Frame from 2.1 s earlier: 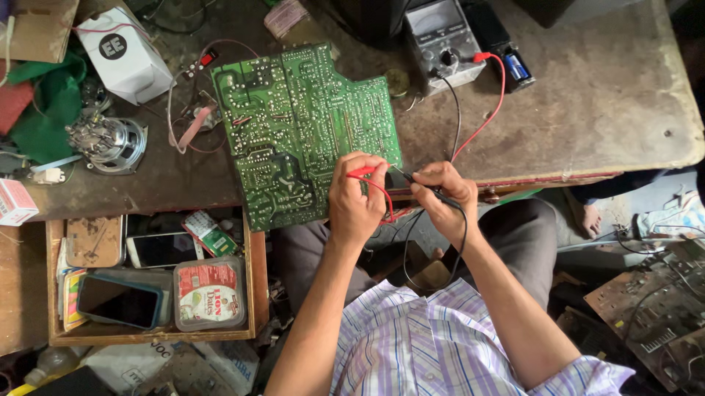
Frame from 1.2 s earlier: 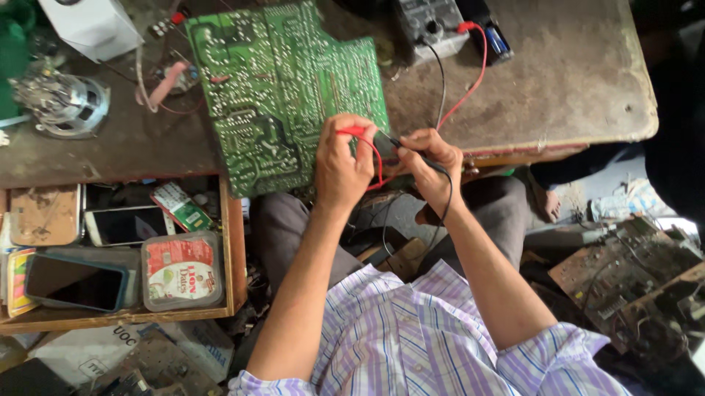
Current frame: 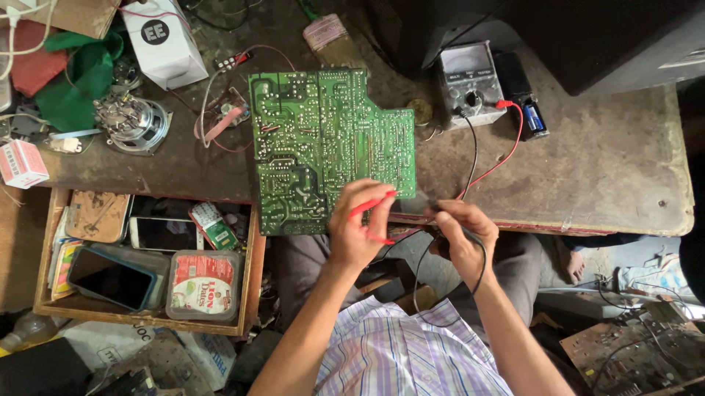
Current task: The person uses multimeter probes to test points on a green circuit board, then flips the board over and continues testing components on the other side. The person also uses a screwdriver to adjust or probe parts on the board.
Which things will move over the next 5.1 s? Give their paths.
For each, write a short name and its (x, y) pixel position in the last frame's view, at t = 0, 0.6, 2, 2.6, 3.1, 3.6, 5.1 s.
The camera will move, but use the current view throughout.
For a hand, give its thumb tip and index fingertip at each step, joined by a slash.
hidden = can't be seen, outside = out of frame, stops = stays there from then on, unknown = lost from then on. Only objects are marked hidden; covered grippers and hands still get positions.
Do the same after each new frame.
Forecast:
green circuit board: (328, 148) (332, 156) (318, 161) (349, 187) (344, 177) stops
red multimeter probe: (373, 202) (291, 226) (267, 266) (306, 311) (316, 269) (318, 212) (319, 222)
black multimeter probe: (449, 219) (446, 219) (435, 236) (472, 246) (458, 249) (386, 226) (391, 239)
left hand: (391, 197)/(384, 189) (306, 216)/(293, 216) (285, 260)/(276, 257) (327, 309)/(320, 304) (333, 260)/(318, 258) (335, 205)/(319, 202) (337, 211)/(319, 210)
right hand: (441, 211)/(440, 202) (423, 217)/(427, 207) (413, 224)/(412, 197) (449, 236)/(460, 200) (482, 267)/(461, 225) (376, 221)/(381, 212) (377, 226)/(374, 224)

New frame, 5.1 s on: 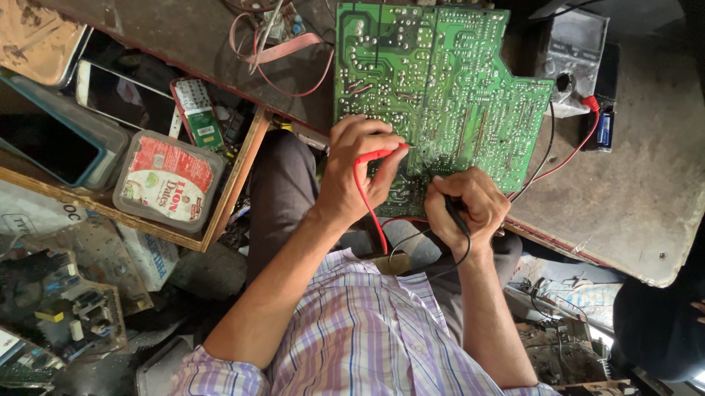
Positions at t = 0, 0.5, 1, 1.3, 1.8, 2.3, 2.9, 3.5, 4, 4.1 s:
red multimeter probe: (382, 154) (378, 144) (378, 153) (379, 153) (411, 191) (473, 223) (469, 227) stops
black multimeter probe: (451, 206) (447, 200) (444, 191) (442, 188) (476, 183) (504, 212) (496, 219) stops
left hand: (406, 149)/(394, 141) (402, 143)/(391, 134) (400, 151)/(386, 142) (403, 150)/(387, 139) (407, 192)/(411, 174) (323, 87)/(311, 73) (333, 69)/(330, 47) (349, 65)/(358, 48) (350, 63)/(353, 45) (349, 64)/(352, 44)
right hand: (436, 183)/(439, 181) (434, 180)/(438, 180) (434, 178)/(436, 178) (433, 177)/(438, 178) (466, 184)/(459, 166) (483, 230)/(484, 216) (476, 232)/(478, 223) (483, 235)/(484, 226) stops

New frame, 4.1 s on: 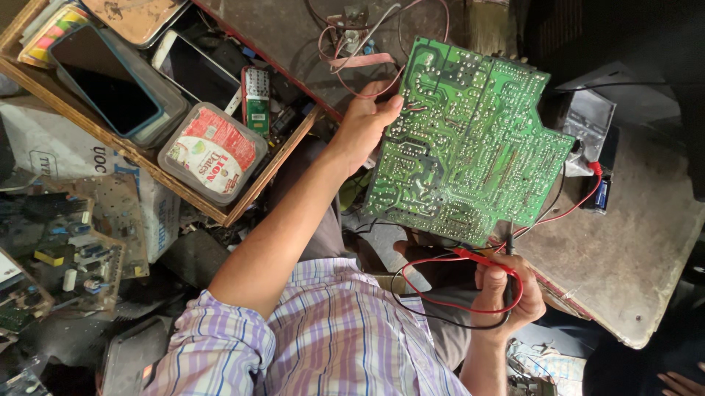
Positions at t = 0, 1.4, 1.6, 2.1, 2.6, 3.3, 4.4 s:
red multimeter probe: (483, 260) (445, 176) (468, 139) (463, 138) (462, 137) (459, 140) (459, 144)
black multimeter probe: (509, 259) (513, 251) (507, 227) (493, 199) (489, 192) (489, 193) (482, 189)
left hand: (402, 100)/(405, 85) (459, 179)/(465, 166) (481, 144)/(485, 131) (476, 145)/(472, 130) (476, 141)/(468, 127) (475, 144)/(466, 130) (475, 146)/(468, 134)
right hand: (495, 267)/(495, 257) (511, 256)/(526, 238) (504, 200)/(514, 198) (486, 189)/(500, 189) (481, 190)/(496, 183) (482, 186)/(495, 179) (473, 186)/(483, 177)

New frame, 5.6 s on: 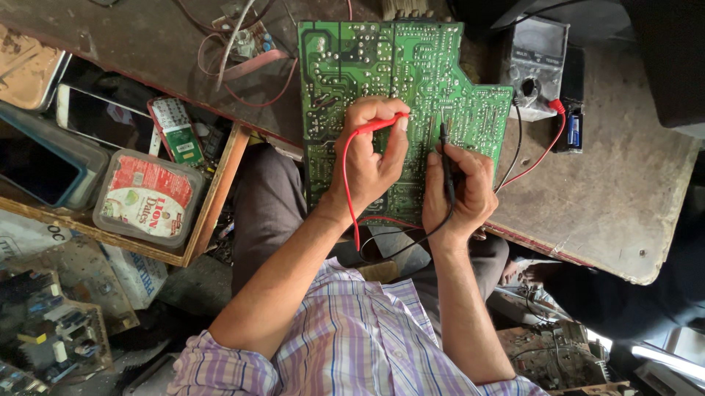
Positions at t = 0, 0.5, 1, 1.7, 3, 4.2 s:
red multimeter probe: (383, 123) (385, 123) (385, 124) hidden (388, 88) (390, 91)
black multimeter probe: (445, 156) (436, 153) (433, 153) (431, 153) (460, 164) (436, 146)
right hand: (435, 154)/(449, 147) (429, 156)/(437, 138) (425, 156)/(433, 139) (424, 157)/(430, 139) (451, 155)/(464, 154) (426, 132)/(435, 134)

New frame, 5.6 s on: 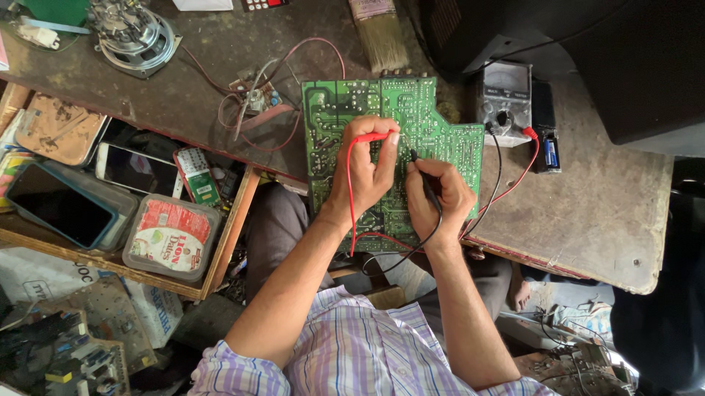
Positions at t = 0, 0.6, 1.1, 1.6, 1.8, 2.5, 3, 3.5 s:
green circuit board: (389, 163) (389, 163) (389, 163) (401, 135) (401, 140) (277, 96) (279, 129) (334, 148)
red multimeter probe: (374, 136) (389, 140) (614, 312) (619, 209) (610, 208) (596, 210) (584, 204) (591, 208)
black multimeter probe: (422, 176) (480, 224) (565, 222) (626, 221) (619, 219) (590, 230) (578, 226) (585, 230)
left hand: (395, 136)/(386, 126) (411, 142)/(407, 131) (536, 283)/(536, 261) (495, 201)/(489, 147) (493, 203)/(488, 149) (302, 100)/(289, 36) (260, 207)/(237, 146) (311, 225)/(292, 189)
right hand: (413, 165)/(420, 166) (477, 192)/(466, 181) (639, 315)/(614, 301) (610, 205)/(605, 217) (605, 200)/(600, 219) (590, 208)/(584, 216) (579, 204)/(567, 212) (588, 204)/(577, 214)

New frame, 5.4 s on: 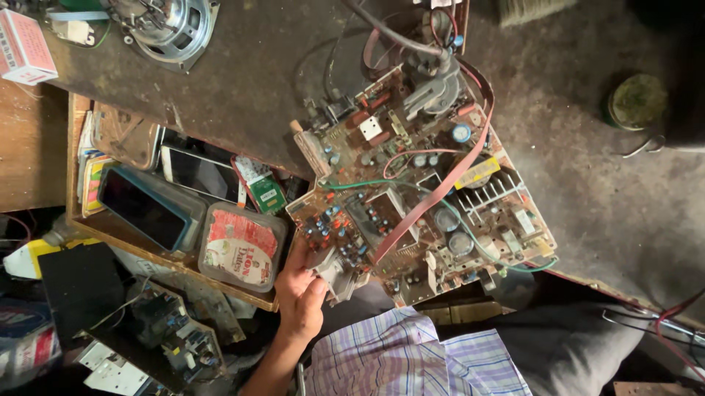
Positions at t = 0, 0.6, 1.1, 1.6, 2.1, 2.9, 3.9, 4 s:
green circuit board: (421, 192) (403, 188) (400, 197) (407, 190) stops
left hand: (320, 278)/(322, 229) (307, 269)/(315, 228) (290, 280)/(309, 247) (308, 321)/(294, 292) outside outside outside outside

